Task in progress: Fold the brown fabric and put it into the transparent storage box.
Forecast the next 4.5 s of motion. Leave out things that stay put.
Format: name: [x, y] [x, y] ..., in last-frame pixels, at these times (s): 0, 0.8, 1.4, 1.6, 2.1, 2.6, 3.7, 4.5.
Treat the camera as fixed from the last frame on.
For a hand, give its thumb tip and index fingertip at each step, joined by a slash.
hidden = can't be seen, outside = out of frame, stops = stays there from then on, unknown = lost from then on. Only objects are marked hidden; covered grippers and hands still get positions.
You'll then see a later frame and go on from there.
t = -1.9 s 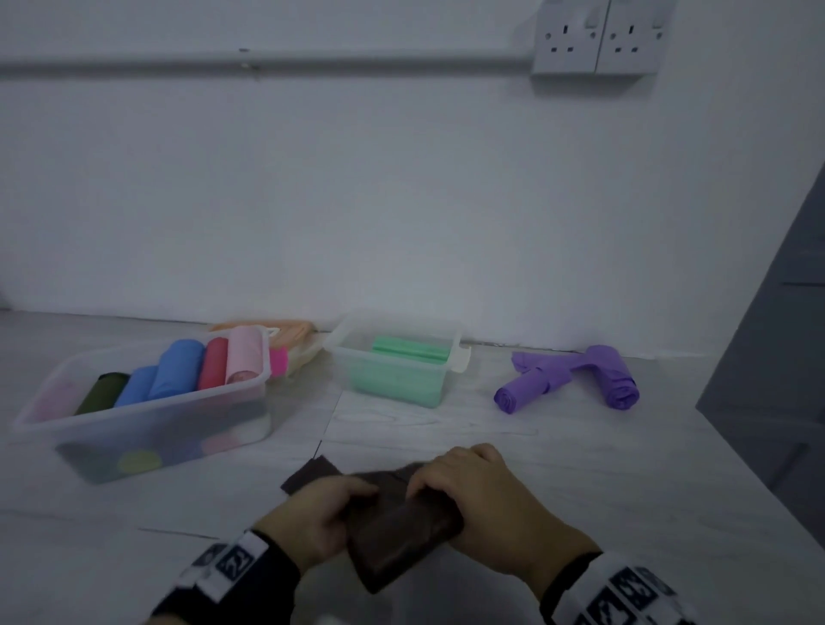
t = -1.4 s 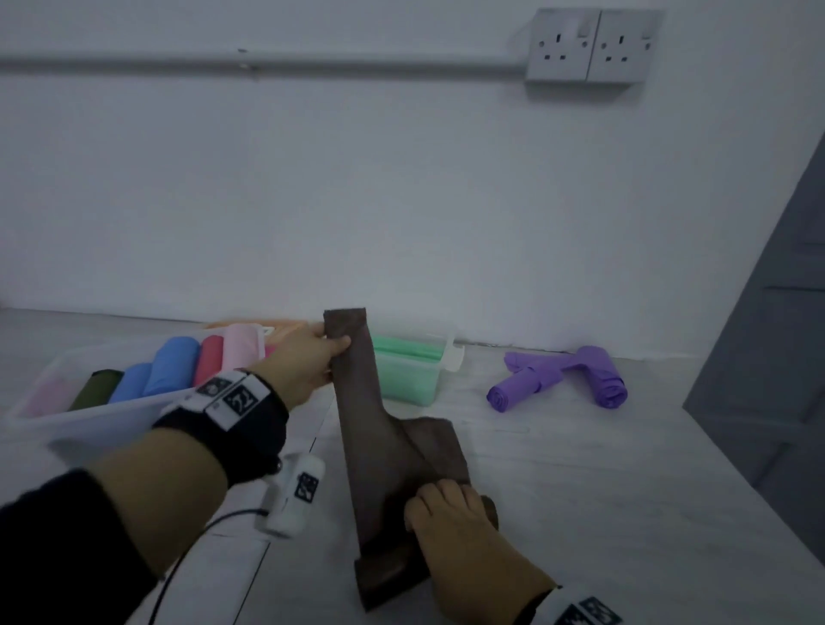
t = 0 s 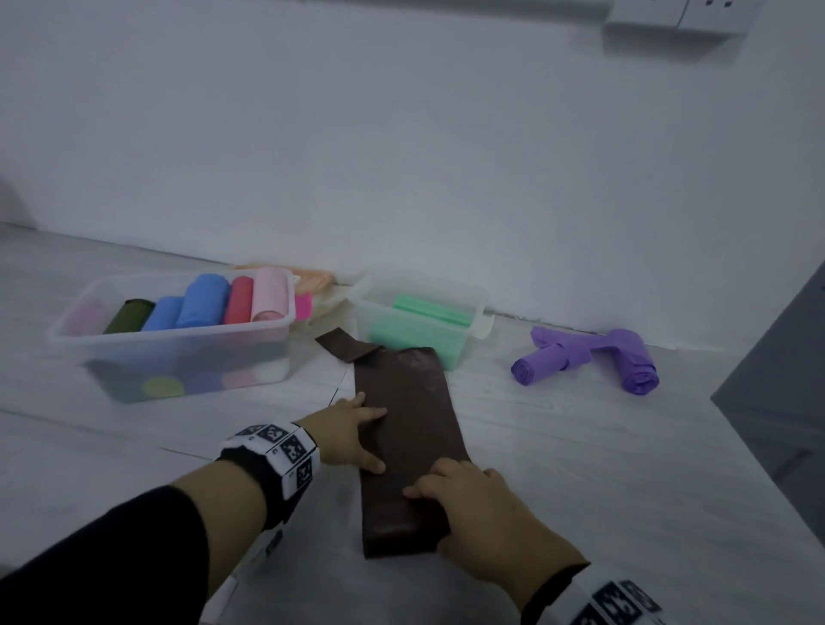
brown fabric roll: [406, 451] [406, 454] [395, 446] [400, 442] [405, 450] [410, 468] [408, 474] [395, 456]
left hand: [384, 471]/[386, 405] [375, 453]/[378, 401] [373, 465]/[380, 405] [374, 464]/[380, 405] [386, 435]/[378, 400] [382, 453]/[382, 402] stops
right hand: [439, 532]/[397, 479] [419, 541]/[392, 490] [415, 480]/[399, 468] [400, 492]/[396, 458] [420, 513]/[400, 473] [420, 514]/[413, 493] [429, 513]/[415, 478] [414, 476]/[406, 451]

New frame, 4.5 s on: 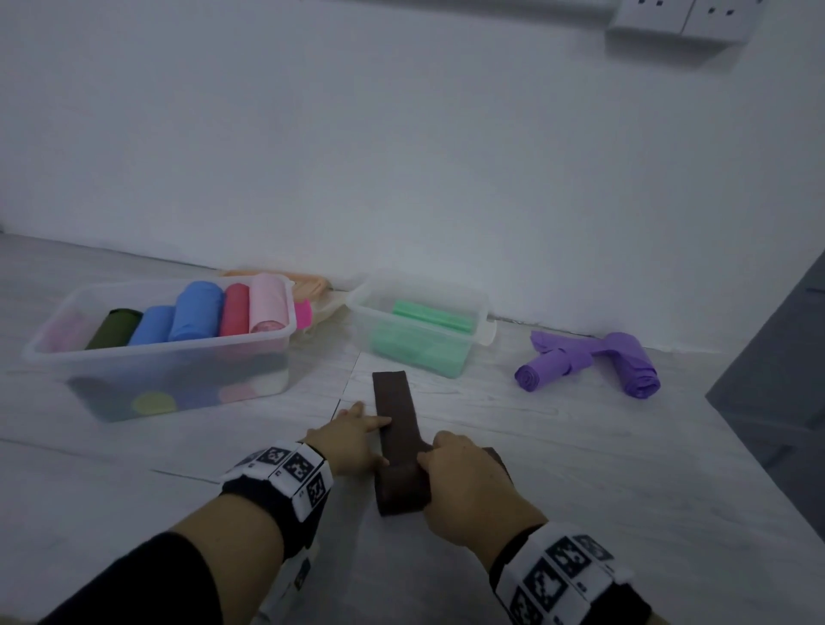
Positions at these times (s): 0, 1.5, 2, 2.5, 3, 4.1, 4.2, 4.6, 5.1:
brown fabric roll: [406, 470] [398, 453] [405, 436] [401, 425] [422, 410] [433, 297] [429, 302] [423, 301] [417, 297]
left hand: [386, 463]/[389, 416] [369, 432]/[383, 423] [390, 437]/[384, 437] [354, 424]/[360, 429] [418, 406]/[424, 402] [426, 283]/[422, 285] [424, 289]/[423, 291] [413, 303]/[405, 304] [393, 301]/[388, 299]
right hand: [427, 492]/[417, 465] [401, 492]/[398, 444] [400, 460]/[405, 420] [418, 439]/[413, 421] [410, 394]/[409, 397] [455, 309]/[442, 285] [457, 309]/[442, 290] [454, 303]/[426, 288] [438, 315]/[438, 295]

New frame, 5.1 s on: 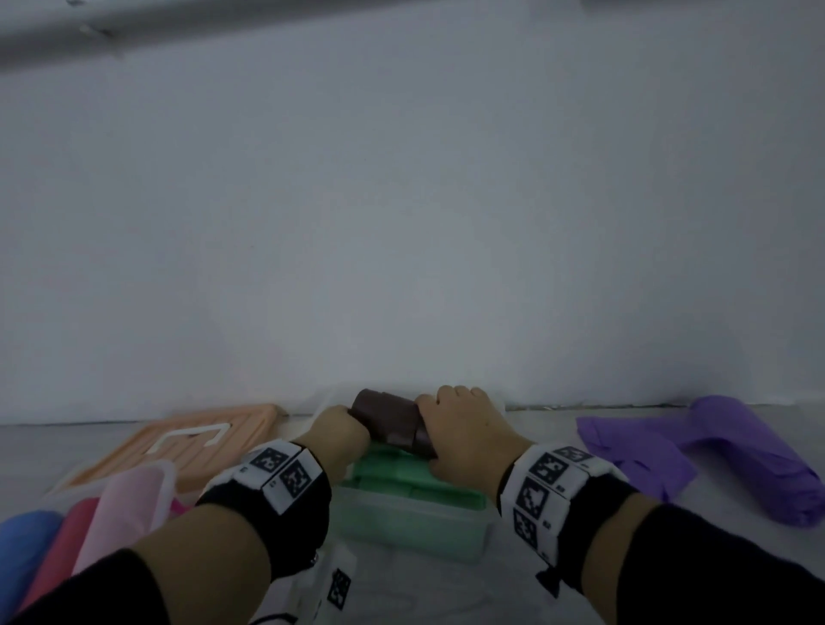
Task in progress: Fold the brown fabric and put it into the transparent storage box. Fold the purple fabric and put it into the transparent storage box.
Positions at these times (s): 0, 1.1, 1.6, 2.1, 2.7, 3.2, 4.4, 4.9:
brown fabric roll: [394, 421] [398, 407] [391, 406] [399, 412] [401, 409] [404, 408] [437, 420] [437, 420]
purple fabric roll: [651, 466] [651, 466] [651, 466] [651, 466] [651, 466] [651, 466] [649, 546] outside
left hand: [362, 433]/[357, 426] [388, 439]/[394, 416] [364, 388]/[369, 391] [410, 403]/[406, 394] [370, 412]/[376, 382] [404, 427]/[370, 354] [427, 415]/[437, 418] outside
right hand: [429, 452]/[424, 414] [431, 436]/[423, 387] [442, 432]/[400, 397] [419, 460]/[398, 428] [411, 454]/[409, 431] [423, 442]/[417, 429] [645, 561]/[639, 496] outside

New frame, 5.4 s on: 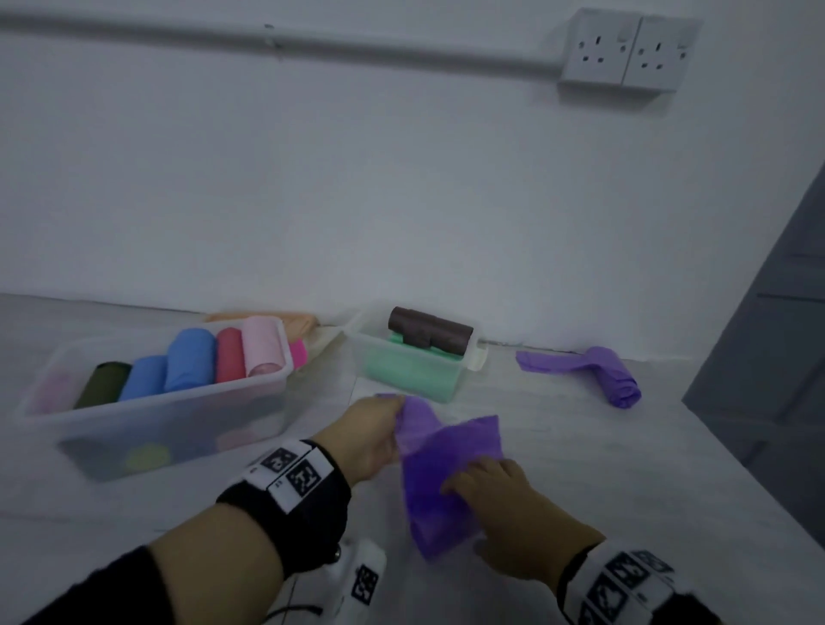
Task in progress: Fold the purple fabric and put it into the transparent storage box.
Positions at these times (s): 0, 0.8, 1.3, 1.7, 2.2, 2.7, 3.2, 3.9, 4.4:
purple fabric roll: [442, 479] [406, 471] [419, 504] [418, 509] [410, 498] [408, 486] [413, 509] [408, 508] [408, 499]
left hand: [407, 404]/[425, 409] [352, 287]/[340, 268] [402, 512]/[381, 459] [376, 497]/[360, 455] [377, 507]/[364, 458] [369, 504]/[370, 473] [379, 504]/[360, 454] stops
right hand: [471, 531]/[436, 478] [425, 593]/[408, 548] outside/[418, 565] outside/[411, 575] [414, 576]/[422, 554] [428, 574]/[409, 522] [434, 562]/[417, 535] [439, 545]/[421, 528] [426, 545]/[413, 516]

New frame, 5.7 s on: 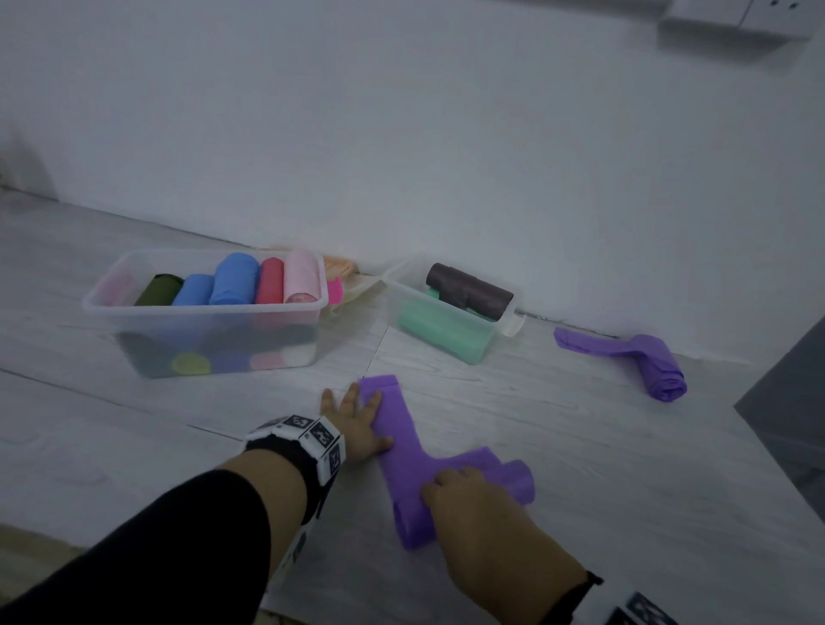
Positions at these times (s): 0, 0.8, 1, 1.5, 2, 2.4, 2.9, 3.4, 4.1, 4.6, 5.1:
purple fabric roll: [425, 479] [420, 476] [416, 471] [409, 453] [397, 436] [391, 410] [402, 397] [430, 350] [458, 280] [465, 299] [459, 301]
left hand: [392, 439]/[377, 390] [394, 426]/[383, 394] [389, 430]/[382, 395] [392, 428]/[384, 394] [390, 408]/[377, 391] [403, 440]/[384, 419] [395, 424]/[387, 445] [418, 347]/[418, 354] [435, 281]/[435, 280] [438, 277]/[422, 287] [438, 273]/[424, 265]
right hand: [440, 512]/[426, 490] [442, 492]/[426, 466] [435, 494]/[417, 455] [426, 464]/[417, 437] [418, 441]/[405, 410] [409, 422]/[394, 404] [420, 410]/[397, 376] [419, 374]/[418, 339] [464, 308]/[463, 284] [495, 278]/[504, 267] [644, 378]/[660, 370]

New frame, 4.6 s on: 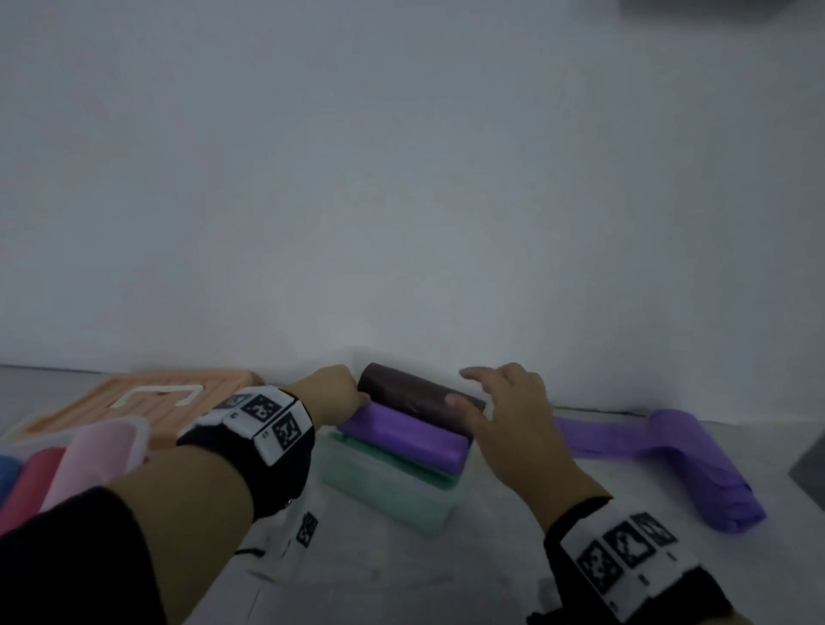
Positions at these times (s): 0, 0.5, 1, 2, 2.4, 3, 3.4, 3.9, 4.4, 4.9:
purple fabric roll: [697, 461] [692, 443] [592, 544] outside outside outside outside outside outside outside
left hand: [366, 391]/[347, 406] [365, 386]/[345, 372] [526, 557]/outside outside outside [145, 321]/[156, 333] [231, 494]/[238, 432] outside outside outside
right hand: [446, 399]/[458, 371] [697, 500]/[713, 477] [635, 617]/[599, 577] outside outside outside outside outside outside outside

